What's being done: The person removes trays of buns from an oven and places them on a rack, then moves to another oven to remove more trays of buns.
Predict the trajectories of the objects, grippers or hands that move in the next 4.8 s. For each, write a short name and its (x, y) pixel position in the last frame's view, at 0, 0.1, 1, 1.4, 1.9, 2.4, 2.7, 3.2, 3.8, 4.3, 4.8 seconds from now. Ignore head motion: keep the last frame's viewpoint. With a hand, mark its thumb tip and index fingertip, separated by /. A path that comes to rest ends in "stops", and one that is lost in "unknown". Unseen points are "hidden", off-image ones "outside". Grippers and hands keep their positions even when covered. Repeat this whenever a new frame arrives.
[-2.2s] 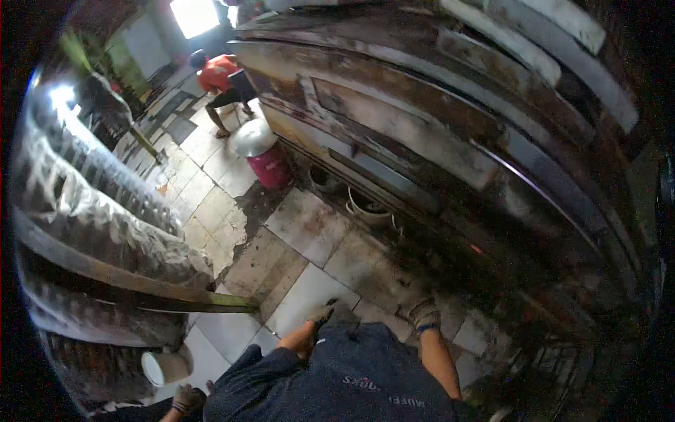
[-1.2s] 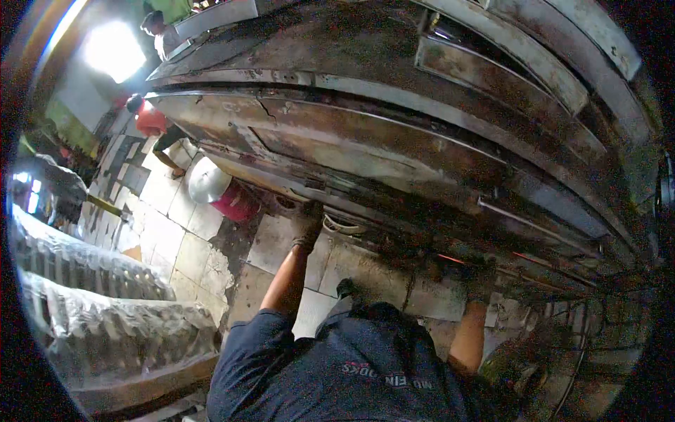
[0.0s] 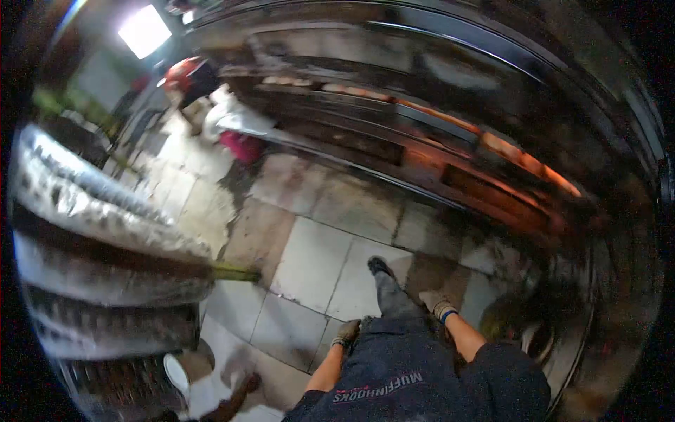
square baking tray of nine buns: (512, 158) (512, 158) (506, 166) (512, 185) (509, 189) (511, 189) (499, 193) (488, 243) (512, 211) (514, 183) (519, 168)
left hand: (356, 319)/(356, 319) (359, 330)/(359, 325) (375, 308)/(373, 307) (387, 328)/(386, 328) (429, 343)/(426, 337) (517, 236)/(510, 233) (495, 239)/(492, 238) (432, 256)/(428, 254) (467, 166)/(460, 142) (391, 329)/(389, 328) (412, 277)/(405, 274)
right hand: (424, 292)/(425, 294) (445, 322)/(445, 322) (510, 169)/(513, 173) (509, 229)/(506, 229) (510, 309)/(509, 305) (539, 321)/(535, 320) (540, 304)/(537, 303) (532, 251)/(527, 243) (523, 251)/(514, 246) (520, 200)/(513, 198) (512, 205)/(510, 204)

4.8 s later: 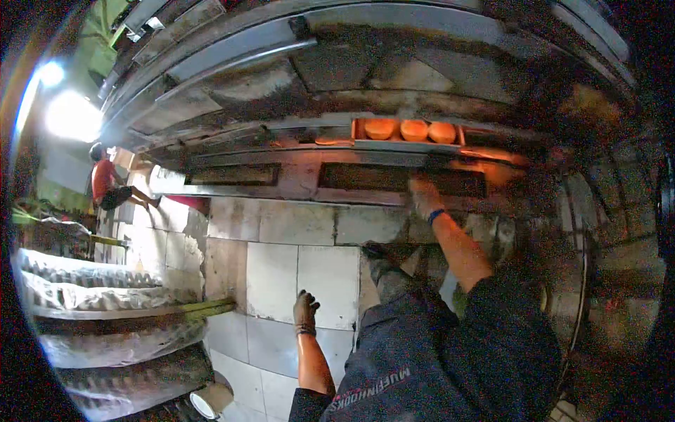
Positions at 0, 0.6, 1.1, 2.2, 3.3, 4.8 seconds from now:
square baking tray of nine buns: (496, 148) (496, 148) (497, 145) (497, 267) (528, 171) (479, 137)
square baking tray of nine buns: (316, 138) (316, 138) (316, 138) (316, 138) (316, 138) (331, 137)
left hand: (306, 294)/(308, 290) (380, 367)/(377, 364) (442, 228)/(441, 220) (400, 243)/(398, 243) (407, 247)/(391, 237) (269, 329)/(267, 325)
right hand: (413, 183)/(415, 181) (509, 198)/(511, 194) (506, 146)/(509, 144) (537, 274)/(531, 269) (522, 211)/(520, 210) (308, 127)/(318, 124)

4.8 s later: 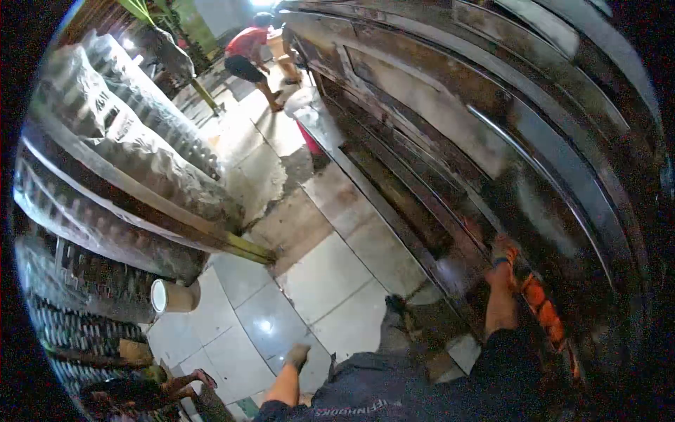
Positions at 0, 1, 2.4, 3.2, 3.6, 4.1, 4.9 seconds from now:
square baking tray of nine buns: (498, 250) (468, 259) (375, 283) (475, 262) (488, 246) (493, 235) (493, 235)
square baking tray of nine buns: hidden (408, 158) (408, 158) hidden hidden (411, 162) (388, 155)
left hand: (309, 352)/(309, 345) (263, 267)/(265, 264) (328, 215)/(338, 207) (434, 239)/(431, 230) (346, 230)/(346, 230) (269, 218)/(271, 223) (343, 212)/(348, 218)
right hand: (497, 232)/(503, 234) (426, 298)/(437, 293) (422, 340)/(418, 334) (455, 302)/(451, 297) (487, 253)/(489, 255) (436, 175)/(441, 177) (350, 206)/(364, 200)

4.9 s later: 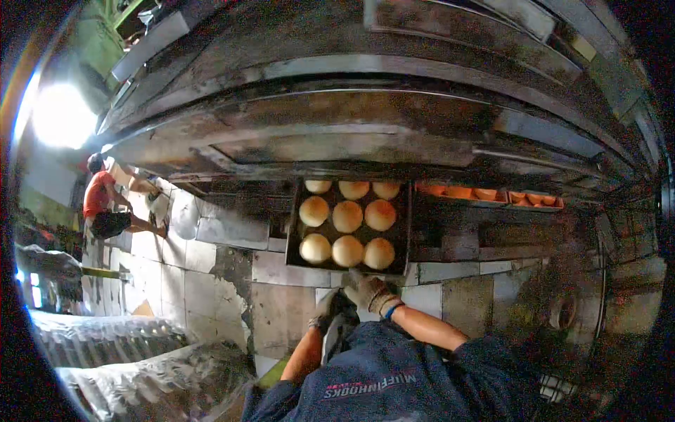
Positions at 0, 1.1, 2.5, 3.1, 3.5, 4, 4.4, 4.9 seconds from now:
square baking tray of nine buns: (348, 222) (298, 307) (363, 183) stops
left hand: (336, 288)/(341, 286) (221, 316)/(217, 304) (311, 371)/(311, 367) (354, 384)/(352, 379) (376, 386)/(369, 379) (428, 363)/(424, 360) (488, 381)/(485, 380) (514, 359)/(512, 357)
right hand: (348, 286)/(351, 269) (379, 301)/(372, 297) (337, 228)/(337, 222) (465, 316)/(468, 310) (447, 213)/(449, 203) (428, 285)/(422, 272) (459, 361)/(452, 353) (460, 361)/(459, 354)

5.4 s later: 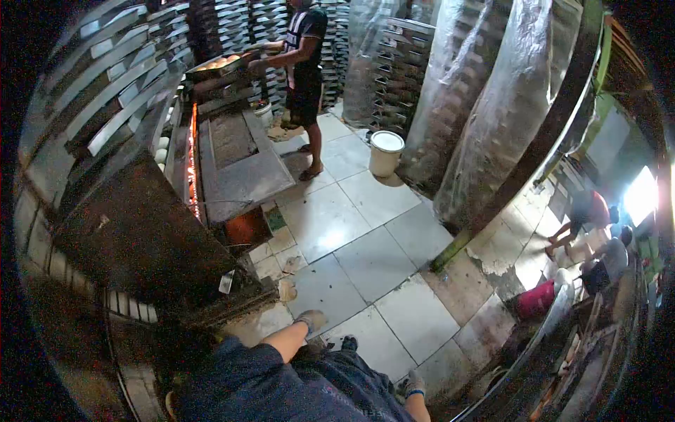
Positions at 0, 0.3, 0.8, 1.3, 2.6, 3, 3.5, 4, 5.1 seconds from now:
left hand: (323, 321)/(323, 321) (344, 323)/(341, 319) (313, 323)/(316, 321) (246, 352)/(249, 348) (292, 378)/(297, 376) (254, 357)/(257, 353) (283, 338)/(284, 340) (336, 324)/(343, 320) (410, 203)/(408, 205)
right hand: (408, 368)/(404, 370) (402, 380)/(403, 380) (406, 384)/(406, 387) (329, 395)/(335, 397) outside (338, 384)/(346, 384) (347, 394)/(353, 398) (409, 378)/(410, 380) (451, 258)/(451, 263)

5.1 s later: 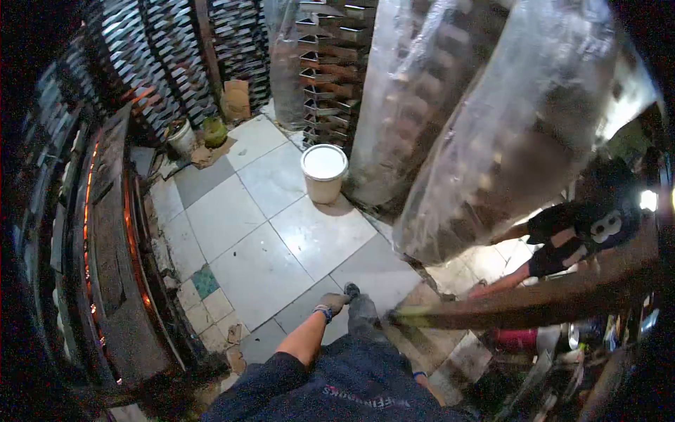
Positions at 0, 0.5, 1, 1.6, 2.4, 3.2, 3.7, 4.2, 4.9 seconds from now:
wide steel oven door with bar handle: (111, 227) (111, 227) (96, 191) (67, 168) (62, 187) (70, 185) (71, 191) hidden hidden
left hand: (343, 299)/(342, 297) (173, 250)/(178, 245) (119, 254)/(118, 255) (66, 191)/(61, 198) (62, 163)/(56, 168) (55, 160)/(54, 169) (119, 175)/(110, 186) (194, 209)/(195, 217) (302, 115)/(304, 121)
right hand: (403, 359)/(404, 360) (351, 210)/(357, 214) (176, 168)/(179, 168) (65, 153)/(61, 148) (54, 148)/(54, 150) (78, 158)/(76, 162) (322, 145)/(329, 145) (273, 179)/(277, 185) (326, 175)/(331, 176)

